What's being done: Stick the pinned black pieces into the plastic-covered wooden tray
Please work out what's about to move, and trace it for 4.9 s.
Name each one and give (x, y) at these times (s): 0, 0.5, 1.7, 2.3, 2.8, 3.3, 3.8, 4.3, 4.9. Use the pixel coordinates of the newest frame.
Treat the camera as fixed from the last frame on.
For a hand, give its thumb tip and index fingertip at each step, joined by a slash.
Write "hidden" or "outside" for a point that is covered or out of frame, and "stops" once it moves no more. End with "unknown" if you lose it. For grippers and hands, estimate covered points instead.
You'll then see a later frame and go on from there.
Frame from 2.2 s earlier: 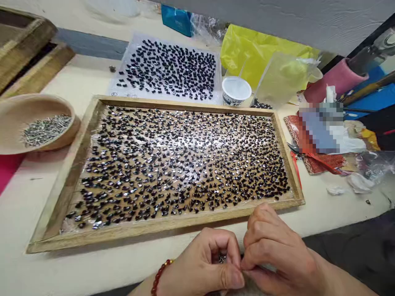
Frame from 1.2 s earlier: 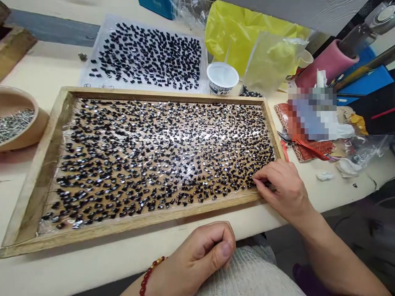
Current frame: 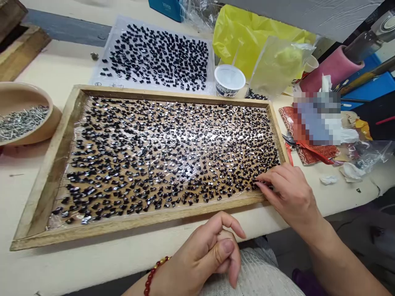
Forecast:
bunch of small silver pins: hidden hidden (241, 242) (240, 233) hidden hidden hidden (232, 265) hidden
single silver pin: hidden hidden (264, 251) (268, 236) (257, 184) (254, 185) hidden hidden hidden
left hand: (237, 237)/(243, 245) (229, 207)/(238, 228) (268, 254)/(256, 251) (257, 236)/(259, 239) (247, 232)/(251, 260) (247, 238)/(249, 242) (248, 241)/(240, 267) (270, 279)/(242, 293) (238, 234)/(224, 275)
right hand: (260, 181)/(259, 182) (246, 261)/(222, 260) (267, 263)/(272, 253) (275, 224)/(275, 232) (262, 182)/(260, 185) (259, 181)/(257, 184) (261, 187)/(259, 187) (257, 263)/(251, 268) (264, 185)/(260, 188)

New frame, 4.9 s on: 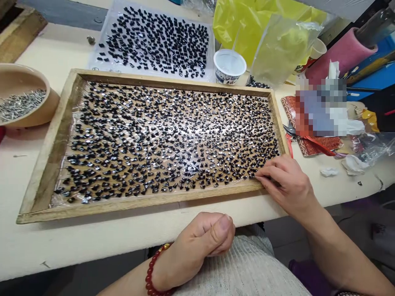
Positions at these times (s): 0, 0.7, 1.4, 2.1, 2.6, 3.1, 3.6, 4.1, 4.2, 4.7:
bunch of small silver pins: hidden hidden hidden hidden hidden (215, 222) (219, 218) (221, 226) (223, 221) (228, 230)
left hand: (231, 216)/(216, 255) (243, 235)/(226, 262) (241, 231)/(235, 247) (230, 221)/(223, 237) (230, 224)/(220, 240) (232, 223)/(222, 237) (242, 229)/(231, 229) (247, 238)/(236, 236) (242, 227)/(240, 230) (232, 219)/(238, 222)
right hand: (261, 174)/(257, 177) (257, 175)/(257, 178) (259, 176)/(259, 176) (278, 176)/(278, 167) (341, 117)/(342, 109) (338, 118)/(336, 110) (267, 204)/(260, 197) (246, 233)/(244, 239) (258, 215)/(258, 220) (262, 173)/(261, 176)

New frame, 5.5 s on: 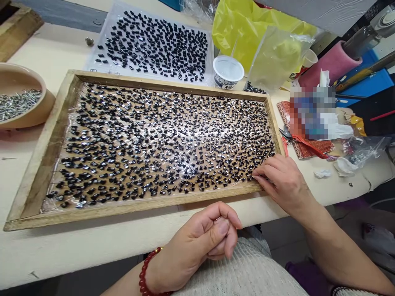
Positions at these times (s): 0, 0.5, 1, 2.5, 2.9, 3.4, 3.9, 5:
bunch of small silver pins: (219, 231) (214, 231) (216, 240) hidden hidden hidden (217, 234) (221, 227)
left hand: (233, 222)/(238, 228) (234, 237)/(225, 242) (248, 257)/(230, 259) (236, 232)/(233, 251) (234, 234)/(234, 243) (243, 243)/(229, 243) (247, 251)/(230, 244) (248, 244)/(226, 228)
right hand: (255, 174)/(256, 176) (245, 227)/(241, 224) (248, 257)/(231, 245) (262, 168)/(261, 172) (261, 169)/(261, 170) (239, 249)/(238, 241) (247, 237)/(245, 243) (247, 240)/(240, 234)

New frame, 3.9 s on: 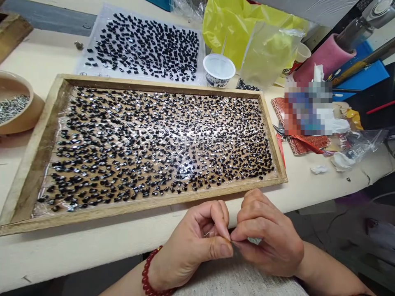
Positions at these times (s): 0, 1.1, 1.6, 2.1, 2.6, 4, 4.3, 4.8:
bunch of small silver pins: (207, 234) (211, 227) hidden hidden hidden (211, 230) (209, 229) (209, 227)
single silver pin: hidden (229, 238) (242, 212) (241, 202) (239, 199) (257, 165) stops
left hand: (235, 250)/(221, 244) (236, 244)/(218, 228) (230, 218)/(232, 227) (231, 222)/(230, 233) (237, 225)/(241, 231) (235, 236)/(243, 239) (235, 233)/(236, 239) (232, 234)/(237, 242)
right hand: (237, 236)/(234, 242) (236, 239)/(230, 234) (247, 212)/(246, 215) (249, 198)/(247, 203) (249, 196)/(246, 202) (261, 164)/(261, 167) (261, 163)/(261, 167) (262, 169)/(262, 169)

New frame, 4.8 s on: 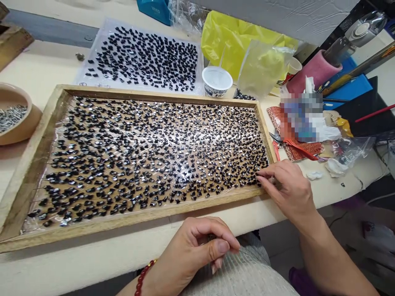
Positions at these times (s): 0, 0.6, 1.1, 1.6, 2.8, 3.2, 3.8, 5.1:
bunch of small silver pins: (209, 238) (212, 241) (221, 234) hidden hidden hidden hidden (207, 236)
single silver pin: hidden (231, 246) (243, 221) (243, 217) hidden hidden hidden hidden
left hand: (233, 245)/(238, 253) (235, 246)/(225, 235) (233, 235)/(240, 244) (231, 234)/(226, 259) unknown
right hand: (260, 177)/(260, 177) (235, 246)/(233, 248) (248, 218)/(249, 224) (250, 213)/(250, 220) (309, 122)/(310, 109) (298, 111)/(294, 101) (297, 134)/(297, 128) (230, 257)/(224, 247)

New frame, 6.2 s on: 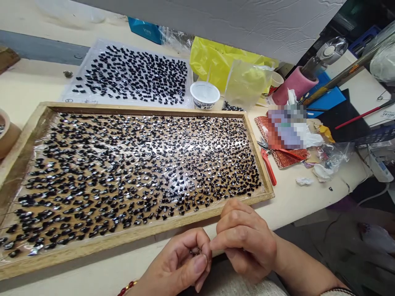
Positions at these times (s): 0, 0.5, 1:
right hand: (229, 246)/(212, 254) (263, 188)/(261, 188) (286, 148)/(304, 131)

